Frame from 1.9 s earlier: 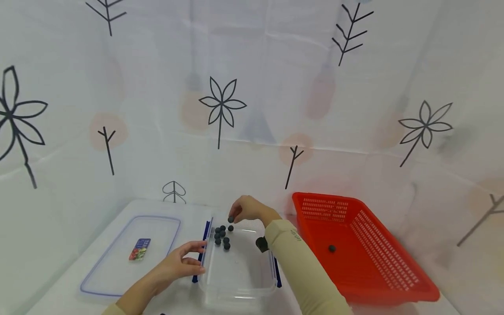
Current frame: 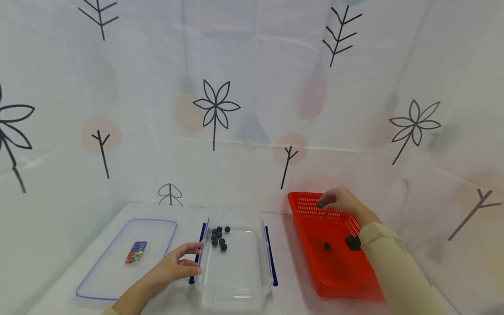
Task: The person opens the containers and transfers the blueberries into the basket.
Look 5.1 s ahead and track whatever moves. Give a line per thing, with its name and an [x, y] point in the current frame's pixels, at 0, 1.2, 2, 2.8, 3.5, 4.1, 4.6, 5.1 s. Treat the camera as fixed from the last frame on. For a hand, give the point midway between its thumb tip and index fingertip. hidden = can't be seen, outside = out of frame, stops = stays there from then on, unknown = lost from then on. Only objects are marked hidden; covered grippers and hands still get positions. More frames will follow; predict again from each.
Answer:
blueberry: [320, 205] [335, 234] hidden hidden hidden [344, 237] stops
right hand: [329, 207] [345, 237] [334, 218] [307, 208] [281, 209] [261, 215] [245, 223] [230, 230]

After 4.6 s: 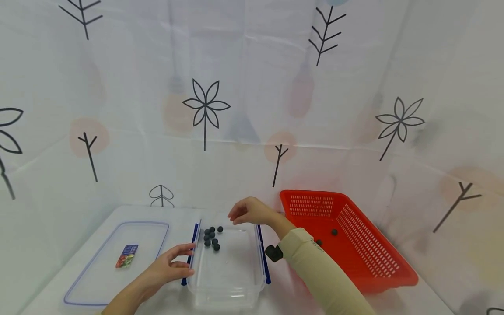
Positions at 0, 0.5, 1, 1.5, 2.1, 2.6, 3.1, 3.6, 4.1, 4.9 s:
blueberry: [217, 247] [217, 247] [217, 247] [217, 247] [217, 250] [215, 235] [230, 217] [259, 211] [287, 212] [323, 226]
right hand: [237, 221] [222, 229] [222, 237] [224, 246] [225, 251] [223, 236] [237, 218] [268, 213] [295, 215] [332, 229]

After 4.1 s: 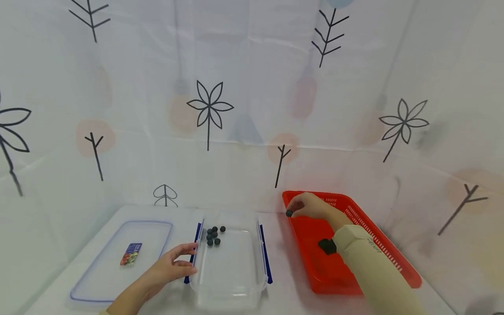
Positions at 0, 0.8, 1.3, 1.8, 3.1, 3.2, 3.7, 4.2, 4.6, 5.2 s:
blueberry: [289, 213] [325, 227] [329, 233] [334, 240] stops
right hand: [297, 215] [334, 231] [338, 235] [330, 224] [276, 222] [273, 223] [256, 225] [244, 227] [237, 226] [236, 220]

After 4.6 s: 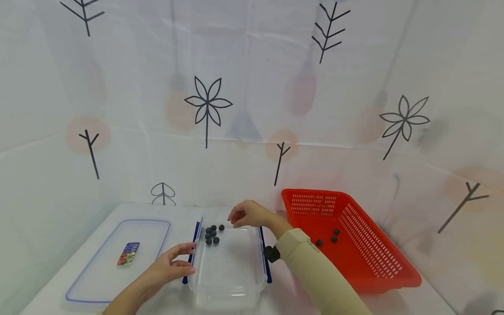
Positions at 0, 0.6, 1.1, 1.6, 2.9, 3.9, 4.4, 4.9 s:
blueberry: [221, 227] [221, 227] [221, 227] [221, 227] [217, 242] [233, 204] [260, 200] [291, 206]
right hand: [237, 225] [235, 219] [231, 224] [230, 227] [226, 244] [240, 207] [267, 203] [298, 209]

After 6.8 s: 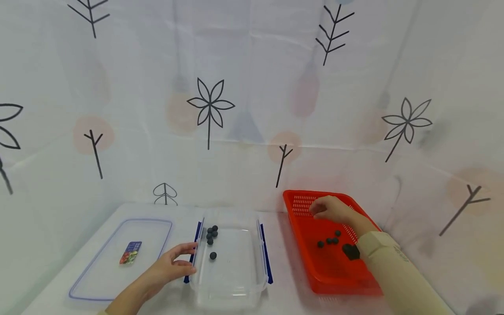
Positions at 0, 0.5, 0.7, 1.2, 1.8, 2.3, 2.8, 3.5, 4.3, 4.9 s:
blueberry: [213, 255] [213, 255] [213, 255] [213, 255] [213, 255] [213, 255] [213, 255] [214, 255] [228, 224] [265, 209]
right hand: [320, 217] [296, 211] [286, 211] [256, 215] [229, 228] [221, 238] [220, 253] [221, 257] [235, 226] [271, 211]

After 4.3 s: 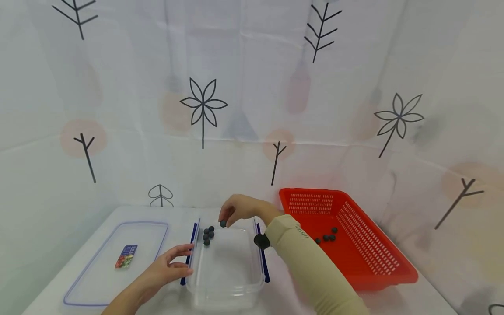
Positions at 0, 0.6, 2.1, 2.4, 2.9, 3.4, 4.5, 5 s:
blueberry: [223, 223] [259, 207] [313, 222] [318, 224] [326, 220] stops
right hand: [230, 226] [266, 210] [322, 227] [328, 230] [325, 218] [308, 204] [252, 206] [232, 216]

